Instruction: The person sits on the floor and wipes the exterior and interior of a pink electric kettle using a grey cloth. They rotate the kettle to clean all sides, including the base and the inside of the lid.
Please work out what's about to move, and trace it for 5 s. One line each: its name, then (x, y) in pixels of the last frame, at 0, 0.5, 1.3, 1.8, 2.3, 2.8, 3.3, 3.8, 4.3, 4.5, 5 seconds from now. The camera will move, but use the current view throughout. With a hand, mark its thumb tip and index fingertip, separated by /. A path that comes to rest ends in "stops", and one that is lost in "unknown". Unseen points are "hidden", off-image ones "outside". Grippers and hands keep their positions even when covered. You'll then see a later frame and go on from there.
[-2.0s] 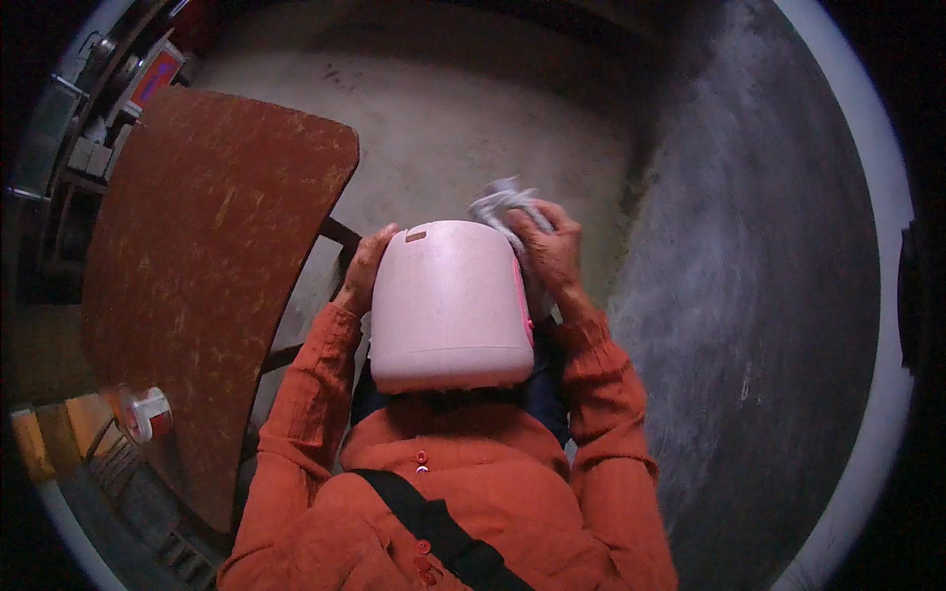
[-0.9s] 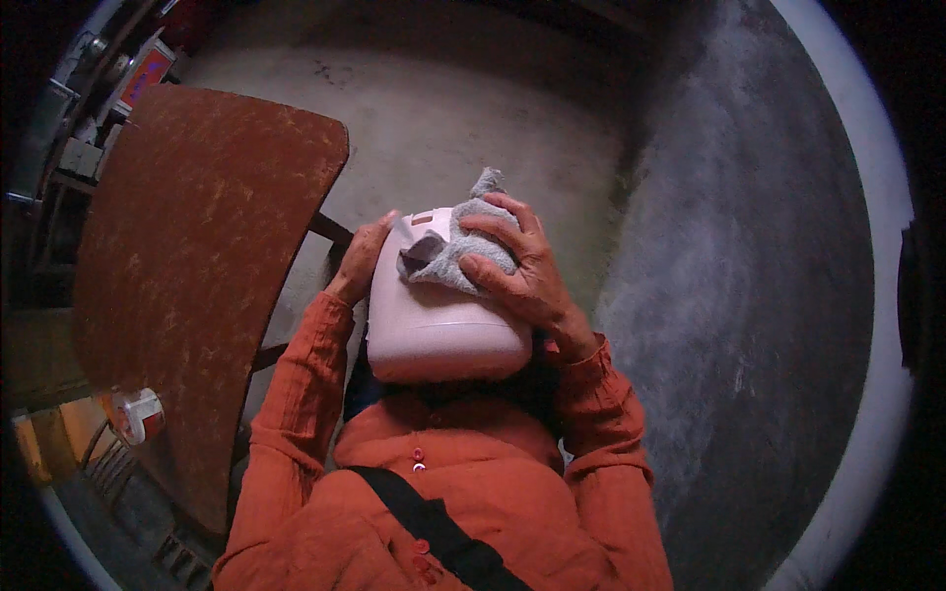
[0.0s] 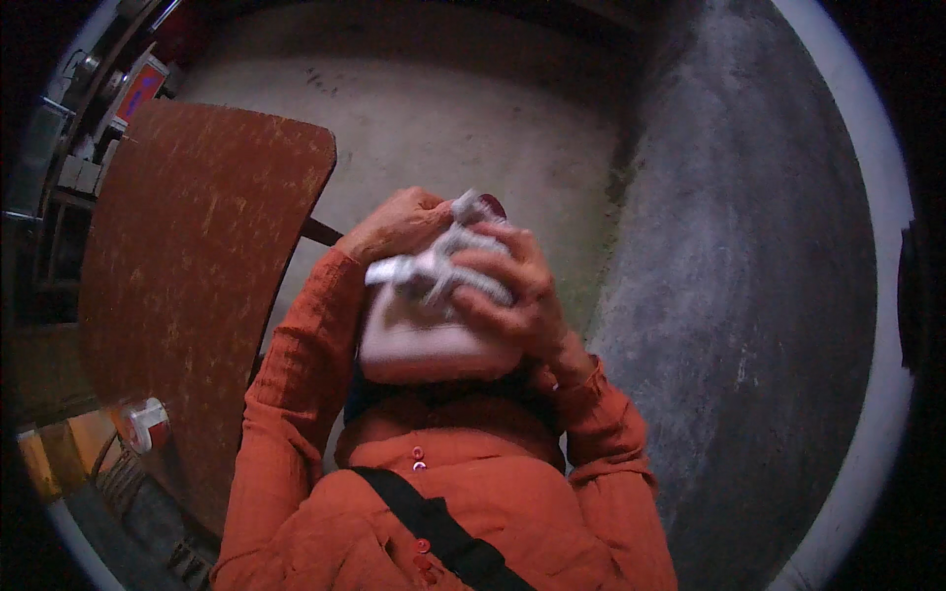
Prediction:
pink electric kettle (rice-cooker style): (440, 307) (433, 307) (437, 303) (437, 301) (439, 301) (443, 294) (453, 289) (453, 293) (471, 279) stops
grey cloth: (455, 262) (441, 273) (485, 226) (527, 234) (509, 221) (510, 230) (506, 276) (501, 200) (521, 273) (530, 178) (530, 223)
left hand: (455, 205)/(446, 230) (433, 210)/(439, 223) (422, 211)/(425, 228) (453, 204)/(444, 231) (448, 205)/(442, 230) (428, 202)/(428, 229) (408, 207)/(414, 234) (450, 181)/(453, 212) (450, 192)/(445, 220) stops
right hand: (461, 294)/(463, 257) (452, 306)/(450, 268) (491, 241)/(489, 222) (530, 236)/(533, 224) (516, 247)/(518, 228) (509, 273)/(512, 245) (522, 301)/(523, 270) (500, 223)/(503, 201) (536, 304)/(535, 271) (534, 210)/(535, 189) (531, 269)/(535, 235)

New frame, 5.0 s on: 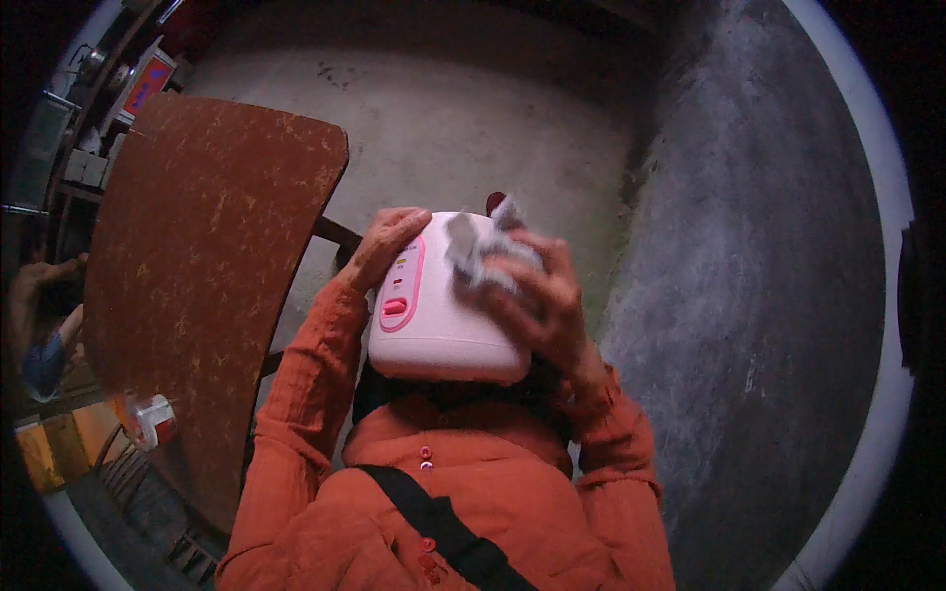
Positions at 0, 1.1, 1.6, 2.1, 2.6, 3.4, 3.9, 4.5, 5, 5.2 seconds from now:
pink electric kettle (rice-cooker style): (448, 298) (456, 309) (450, 306) (444, 293) (443, 293) (439, 292) (433, 294) (442, 290) (469, 303) (468, 301)
grey cloth: (489, 251) (529, 202) (508, 228) (516, 195) (508, 189) (489, 203) (483, 265) (475, 266) (504, 195) (531, 199)
left hand: (424, 212)/(424, 237) (459, 213)/(443, 239) (440, 205)/(439, 234) (442, 184)/(442, 207) (424, 195)/(421, 220) (430, 179)/(431, 207) (422, 197)/(423, 223) (424, 192)/(434, 214) (470, 182)/(476, 188) (472, 186)/(468, 200)
right hand: (489, 296)/(494, 263) (522, 226)/(529, 206) (497, 270)/(507, 243) (512, 212)/(514, 192) (504, 218)/(509, 196) (490, 231)/(489, 205) (495, 310)/(489, 283) (499, 297)/(489, 271) (509, 231)/(503, 208) (532, 217)/(531, 198)

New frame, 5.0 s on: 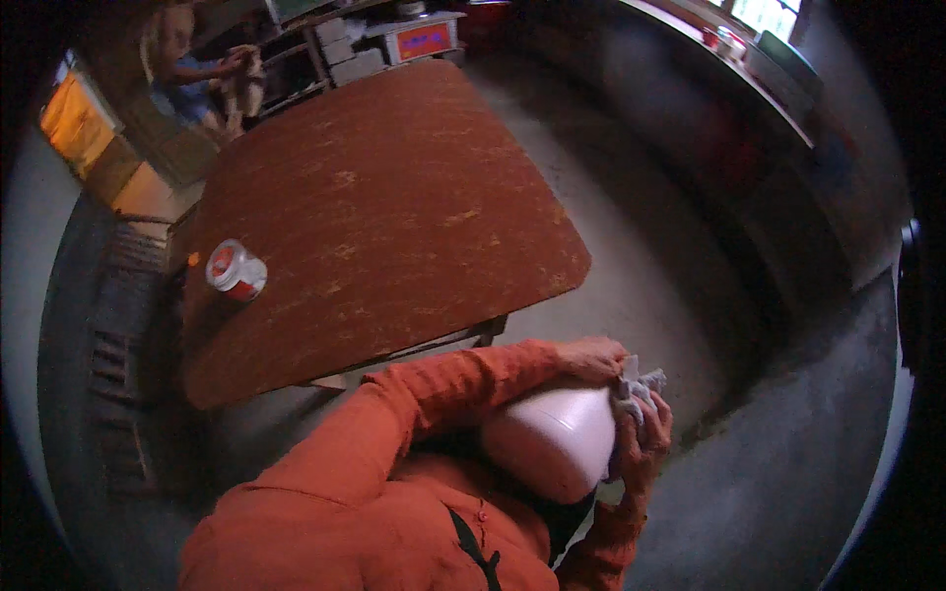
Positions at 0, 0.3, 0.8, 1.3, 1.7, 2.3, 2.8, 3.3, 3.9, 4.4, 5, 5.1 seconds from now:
pink electric kettle (rice-cooker style): (556, 439) (556, 437) (553, 430) (535, 428) (536, 416) (538, 414) (537, 411) (536, 410) (547, 415) (567, 426) (576, 429) (578, 430)
grey cloth: (639, 393) (646, 406) (644, 394) (615, 383) (620, 378) (612, 417) (618, 401) (615, 385) (616, 425) (634, 430) (655, 450) (655, 431)
left hand: (623, 369)/(619, 374) (624, 373)/(609, 377) (613, 373)/(601, 379) (594, 364)/(589, 377) (601, 358)/(581, 366) (584, 344)/(563, 362) (569, 337)/(553, 358) (559, 331)/(547, 355) (602, 359)/(577, 371) (594, 348)/(574, 371) (574, 338)/(570, 366) (582, 341)/(580, 370)
right hand: (625, 416)/(632, 399) (639, 416)/(646, 405) (635, 409)/(640, 397) (608, 405)/(613, 389) (616, 392)/(619, 380) (619, 412)/(618, 407) (612, 422)/(612, 405) (611, 401)/(612, 383) (603, 446)/(608, 429) (623, 455)/(623, 437) (661, 476)/(658, 460) (651, 450)/(651, 434)

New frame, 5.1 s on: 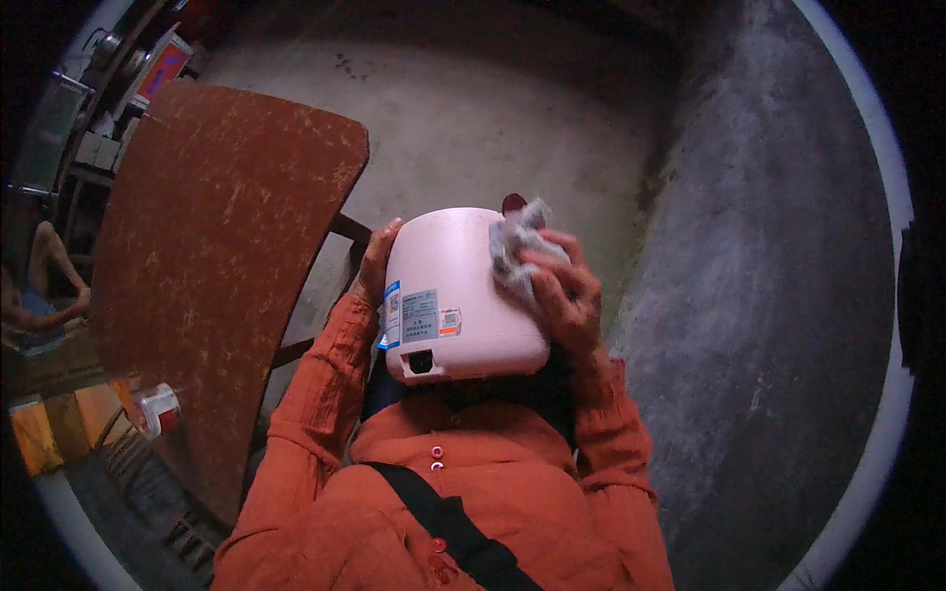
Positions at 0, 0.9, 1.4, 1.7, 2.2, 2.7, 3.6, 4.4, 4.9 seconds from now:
pink electric kettle (rice-cooker style): (463, 295) (486, 283) (484, 257) (468, 274) (494, 273) (478, 267) (487, 260) (477, 278) (466, 259)
grey cloth: (523, 253) (566, 224) (528, 165) (506, 189) (548, 203) (476, 181) (452, 190) (449, 185) (527, 193)
left hand: (393, 216)/(416, 242) (427, 290)/(445, 258) (451, 285)/(452, 258) (431, 275)/(445, 249) (457, 324)/(449, 287) (446, 312)/(443, 281) (463, 330)/(456, 294) (480, 334)/(489, 294) (445, 316)/(447, 289)
right hand: (532, 276)/(523, 258) (573, 232)/(559, 223) (558, 183)/(540, 167) (530, 229)/(514, 204) (571, 181)/(554, 186) (497, 181)/(480, 166) (478, 234)/(455, 179) (460, 217)/(452, 172) (529, 232)/(536, 191)

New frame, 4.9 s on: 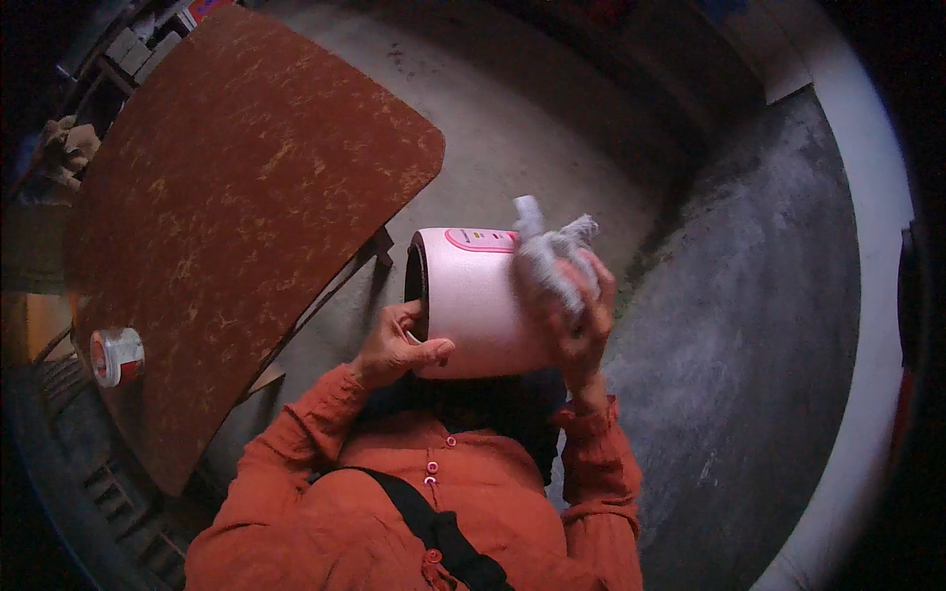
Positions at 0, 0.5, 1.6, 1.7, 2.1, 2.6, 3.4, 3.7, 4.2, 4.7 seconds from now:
pink electric kettle (rice-cooker style): (482, 303) (490, 298) (494, 303) (499, 301) (495, 296) (489, 305) (488, 281) (492, 305) (488, 304) (482, 306)
grey cloth: (554, 263) (473, 270) (480, 262) (486, 263) (485, 237) (517, 227) (470, 261) (510, 223) (484, 278) (490, 248)
left hand: (451, 349)/(455, 324) (464, 360)/(466, 329) (471, 366)/(483, 285) (475, 372)/(492, 299) (448, 294)/(466, 274) (434, 308)/(445, 295) (425, 282)/(438, 271) (434, 330)/(439, 300) (446, 315)/(445, 311) (440, 336)/(441, 318)
right hand: (545, 297)/(562, 264) (461, 310)/(470, 274) (475, 312)/(478, 268) (480, 318)/(482, 270) (486, 277)/(485, 237) (517, 246)/(523, 223) (454, 308)/(461, 276) (505, 244)/(516, 221) (467, 333)/(478, 296) (485, 298)/(495, 264)

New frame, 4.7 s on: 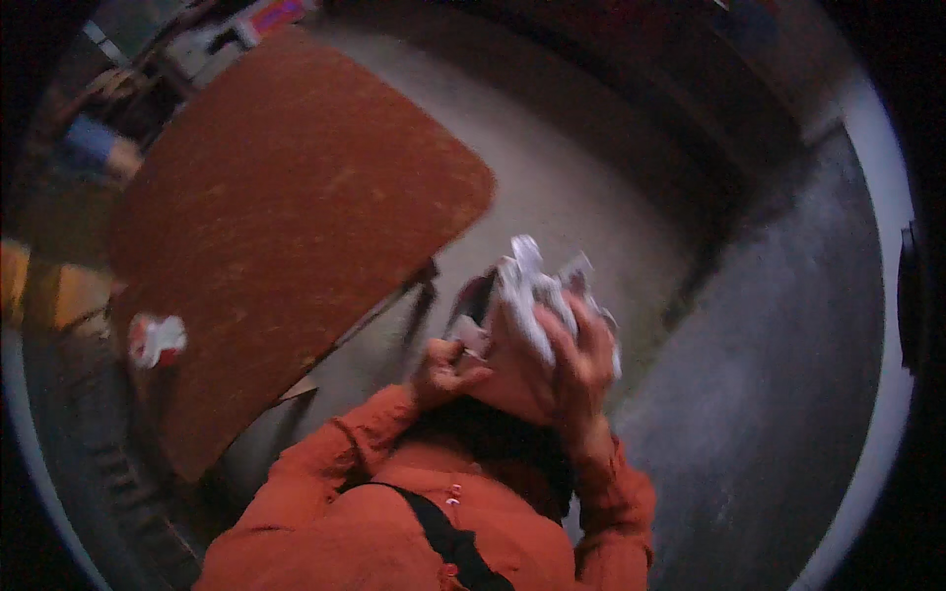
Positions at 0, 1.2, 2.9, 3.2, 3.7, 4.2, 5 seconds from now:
pink electric kettle (rice-cooker style): (526, 352) (530, 378) (536, 361) (528, 392) (532, 385) (518, 388) (520, 390)
grey cloth: (542, 298) (575, 351) (621, 382) (604, 330) (597, 318) (598, 332) (644, 373)
left hand: (483, 373)/(486, 358) (534, 380)/(531, 373) (489, 296)/(481, 328) (519, 298)/(497, 326) (516, 294)/(509, 306) (493, 282)/(483, 320) (475, 291)/(473, 328)
right hand: (531, 344)/(545, 313) (555, 388)/(574, 370) (614, 411)/(626, 386) (603, 376)/(610, 339) (607, 337)/(594, 312) (614, 337)/(602, 318) (674, 380)/(660, 347)

